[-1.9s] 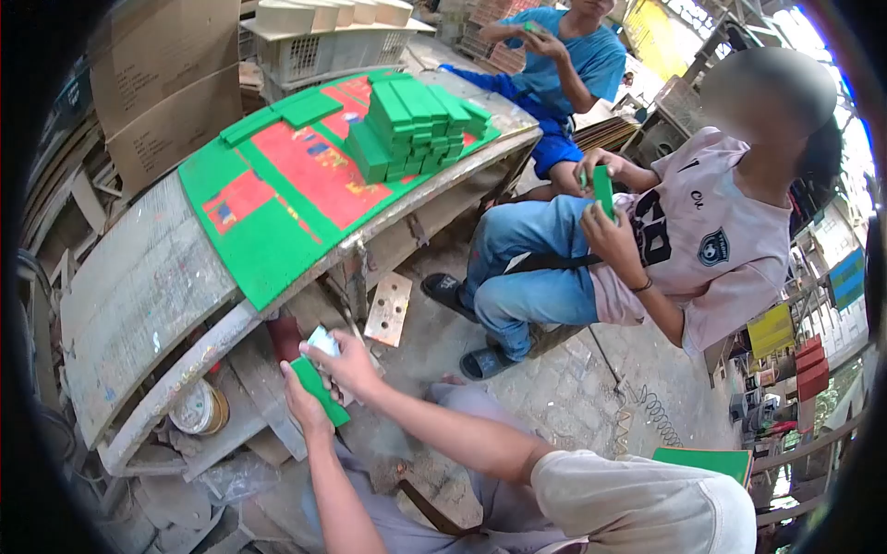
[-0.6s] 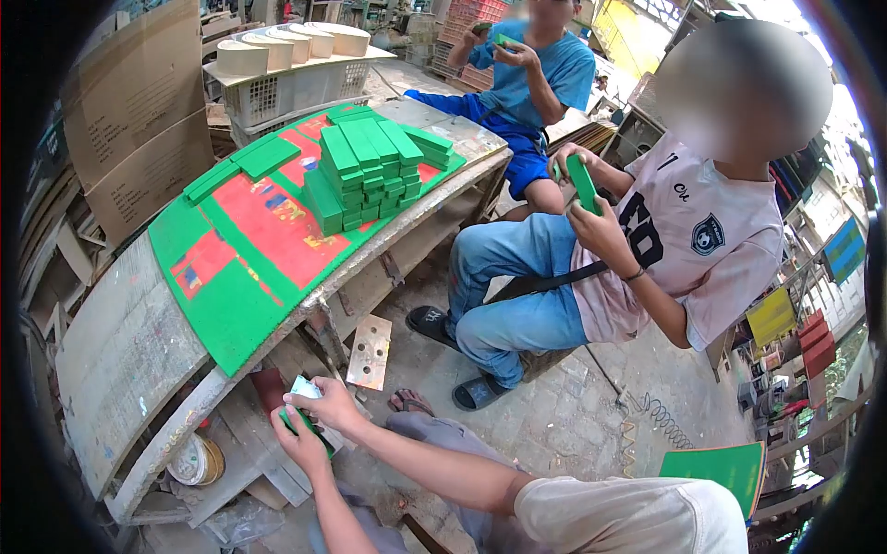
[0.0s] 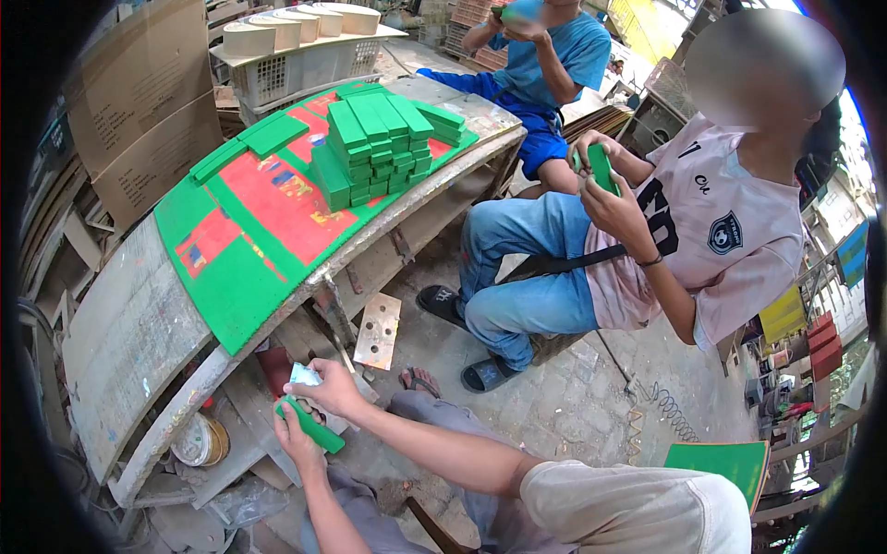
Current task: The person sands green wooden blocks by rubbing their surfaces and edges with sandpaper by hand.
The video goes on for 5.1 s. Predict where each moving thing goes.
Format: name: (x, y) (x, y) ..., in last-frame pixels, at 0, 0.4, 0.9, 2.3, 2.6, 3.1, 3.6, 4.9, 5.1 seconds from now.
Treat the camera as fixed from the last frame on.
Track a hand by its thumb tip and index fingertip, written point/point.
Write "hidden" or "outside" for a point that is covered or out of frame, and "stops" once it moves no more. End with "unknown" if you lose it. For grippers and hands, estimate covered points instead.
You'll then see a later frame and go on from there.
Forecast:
green wooden block: (312, 425) (315, 429) (314, 429) (299, 413) (293, 409) (297, 421) (307, 432) (303, 429) (316, 430)
small piece of sandpaper: (305, 375) (301, 373) (299, 383) (311, 374) (310, 373) (309, 370) (299, 388) (328, 411) (337, 411)
left hand: (282, 404)/(295, 401) (282, 406)/(293, 399) (293, 400)/(305, 395) (284, 410)/(301, 405) (287, 412)/(293, 404) (271, 413)/(296, 409) (273, 405)/(310, 416) (258, 407)/(288, 404) (276, 397)/(301, 400)
right hand: (288, 390)/(306, 389) (289, 384)/(310, 377) (288, 398)/(301, 389) (297, 387)/(304, 370) (296, 389)/(306, 370) (296, 380)/(310, 372) (288, 402)/(293, 385) (318, 423)/(325, 406) (328, 421)/(334, 407)

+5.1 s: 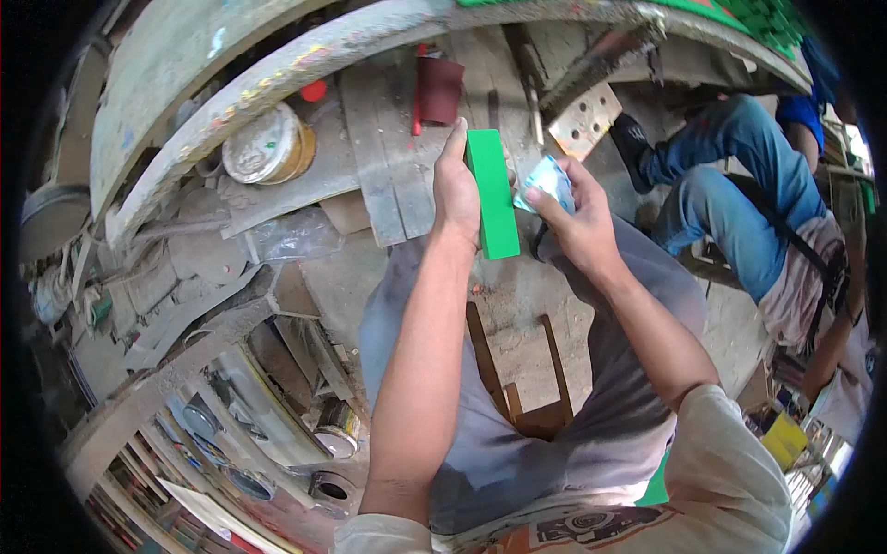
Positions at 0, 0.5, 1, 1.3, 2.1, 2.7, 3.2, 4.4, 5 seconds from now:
green wooden block: (492, 194) (467, 193) (485, 197) (506, 199) (464, 197) (475, 205) (482, 204) (541, 190) (495, 186)
small piece of sandpaper: (545, 186) (510, 215) (583, 148) (558, 146) (462, 223) (481, 181) (496, 162) (590, 123) (501, 173)
left hand: (457, 117)/(495, 142) (438, 134)/(471, 145) (471, 134)/(498, 159) (473, 139)/(512, 161) (450, 152)/(467, 158) (463, 156)/(477, 158) (484, 158)/(501, 165) (507, 132)/(539, 178) (494, 141)/(520, 171)
right hand: (525, 193)/(539, 178) (487, 236)/(509, 196) (556, 183)/(594, 127) (561, 172)/(553, 147) (519, 247)/(458, 220) (533, 214)/(480, 176) (536, 205)/(488, 161) (568, 141)/(585, 121) (545, 208)/(503, 179)

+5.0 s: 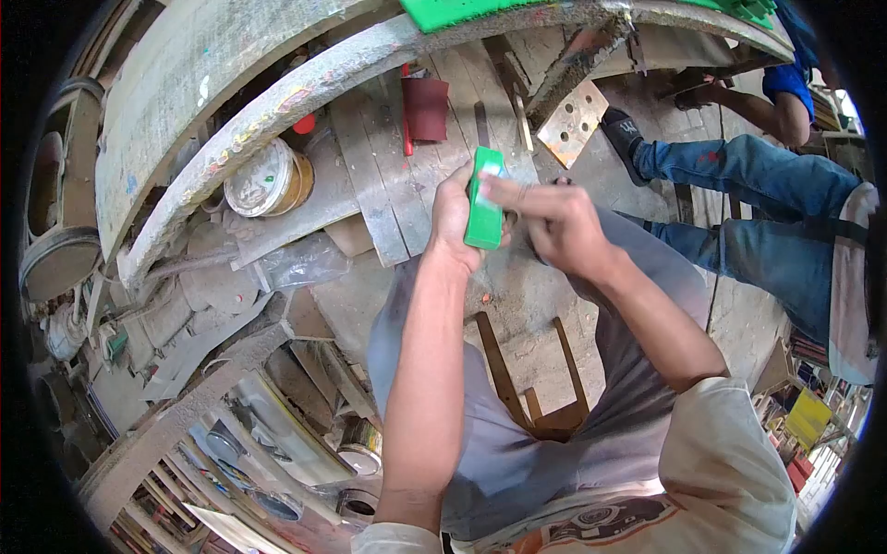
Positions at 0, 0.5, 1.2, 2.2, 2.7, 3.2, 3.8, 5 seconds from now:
green wooden block: (485, 199) (485, 198) (492, 207) (499, 197) (501, 204) (504, 204) (503, 192) (511, 197)
small piece of sandpaper: (488, 187) (482, 207) (505, 170) (521, 159) (507, 171) (514, 164) (510, 166) (525, 147)
left hand: (479, 156)/(507, 183) (472, 158)/(502, 181) (493, 161)/(513, 191) (488, 147)/(519, 190) (495, 154)/(521, 184) (494, 155)/(522, 184) (484, 139)/(520, 172) (494, 140)/(525, 181)
right hand: (535, 215)/(489, 193) (533, 233)/(483, 210) (554, 198)/(505, 167) (552, 181)/(523, 149) (535, 205)/(510, 152) (545, 211)/(512, 163) (545, 201)/(513, 155) (561, 176)/(528, 138)

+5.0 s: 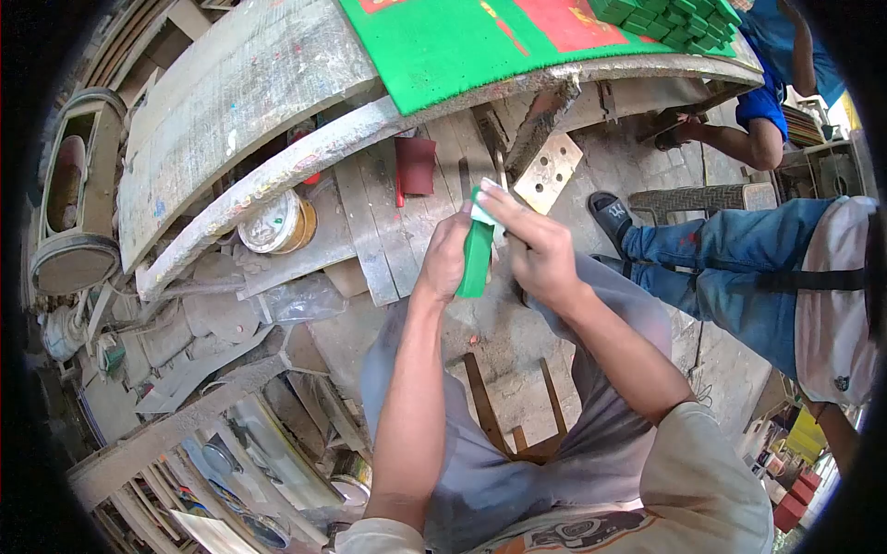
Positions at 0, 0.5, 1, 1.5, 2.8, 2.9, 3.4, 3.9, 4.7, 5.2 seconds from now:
green wooden block: (477, 245) (470, 239) (458, 228) (474, 237) (467, 229) (448, 224) (414, 225) (419, 230) (411, 230) (401, 233)
small piece of sandpaper: (485, 204) (502, 198) (501, 195) (512, 184) (485, 212) (466, 237) (461, 246) (451, 246) (455, 247) (472, 218)
left hand: (462, 198)/(489, 231) (450, 199)/(484, 230) (436, 191)/(479, 220) (480, 206)/(481, 231) (443, 194)/(482, 210) (417, 192)/(452, 197) (371, 216)/(415, 215) (381, 216)/(424, 227) (372, 223)/(410, 227) (354, 238)/(396, 221)
right hand: (517, 226)/(485, 197) (530, 212)/(502, 188) (530, 214)/(501, 189) (535, 210)/(507, 184) (519, 227)/(489, 200) (506, 252)/(470, 230) (492, 259)/(461, 232) (486, 271)/(457, 234) (493, 277)/(464, 241) (512, 243)/(481, 217)

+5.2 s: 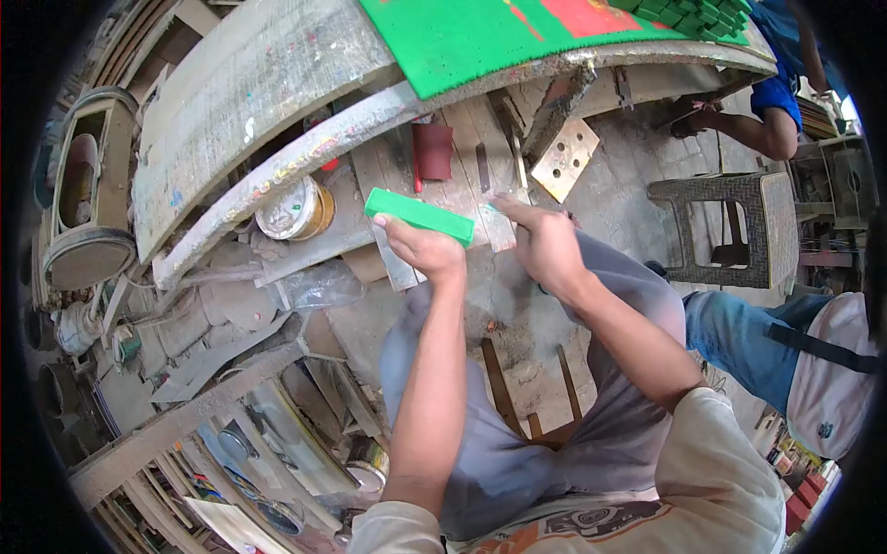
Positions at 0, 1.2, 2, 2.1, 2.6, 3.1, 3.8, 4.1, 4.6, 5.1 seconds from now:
green wooden block: (420, 216) (415, 210) (414, 210) (412, 211) (406, 213) (420, 210) (420, 211) (456, 200) (439, 213) (426, 211)
small piece of sandpaper: (491, 201) (473, 238) (467, 251) (479, 227) (474, 240) (460, 236) (472, 232) (499, 199) (476, 237) (477, 220)
left hand: (373, 221)/(414, 205) (374, 212)/(415, 192) (365, 214)/(393, 192) (362, 216)/(398, 190) (361, 221)/(385, 197) (405, 195)/(428, 198) (386, 200)/(412, 191) (427, 173)/(455, 172) (402, 198)/(431, 199) (397, 200)/(423, 196)
right hand: (530, 226)/(500, 200) (506, 255)/(470, 225) (505, 260)/(469, 241) (509, 248)/(477, 226) (508, 251)/(472, 230) (495, 254)/(455, 228) (509, 249)/(473, 216) (528, 219)/(499, 187) (512, 254)/(476, 230) (515, 233)/(483, 207)

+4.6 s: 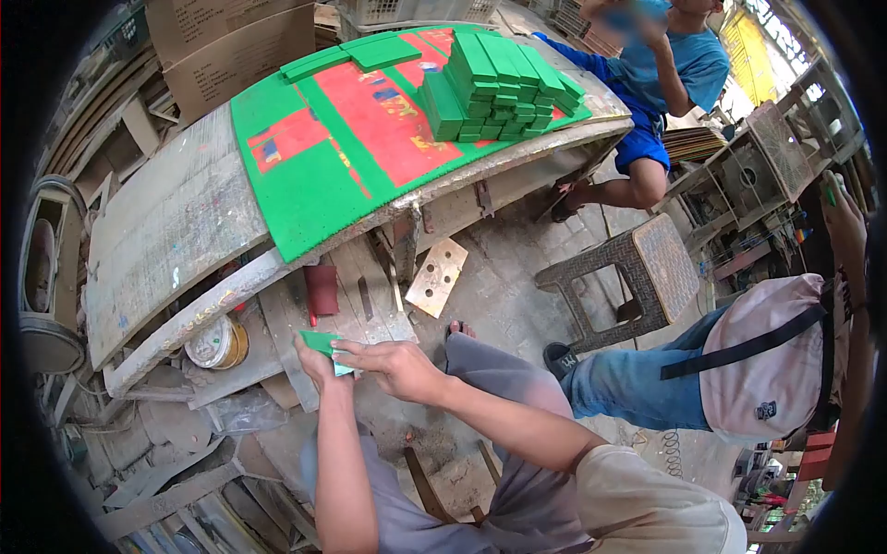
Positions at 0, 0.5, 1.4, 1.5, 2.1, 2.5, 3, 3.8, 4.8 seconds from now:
green wooden block: (324, 343) (315, 343) (320, 343) (329, 340) (372, 343) (371, 337) (358, 338) (363, 345) (486, 484)
small piece of sandpaper: (344, 361) (344, 348) (350, 353) (352, 345) (373, 314) (373, 306) (359, 323) (360, 341) (503, 450)
left hand: (294, 333)/(316, 333) (292, 335)/(311, 331) (292, 327)/(316, 330) (304, 316)/(323, 319) (360, 318)/(379, 321) (357, 316)/(377, 328) (343, 318)/(362, 327) (350, 324)/(373, 339) (474, 470)/(495, 469)
right hand: (376, 371)/(342, 356) (377, 354)/(345, 337) (388, 362)/(351, 345) (388, 355)/(353, 337) (407, 332)/(378, 308) (398, 335)/(373, 302) (391, 341)/(359, 315) (391, 363)/(356, 339) (487, 471)/(503, 457)

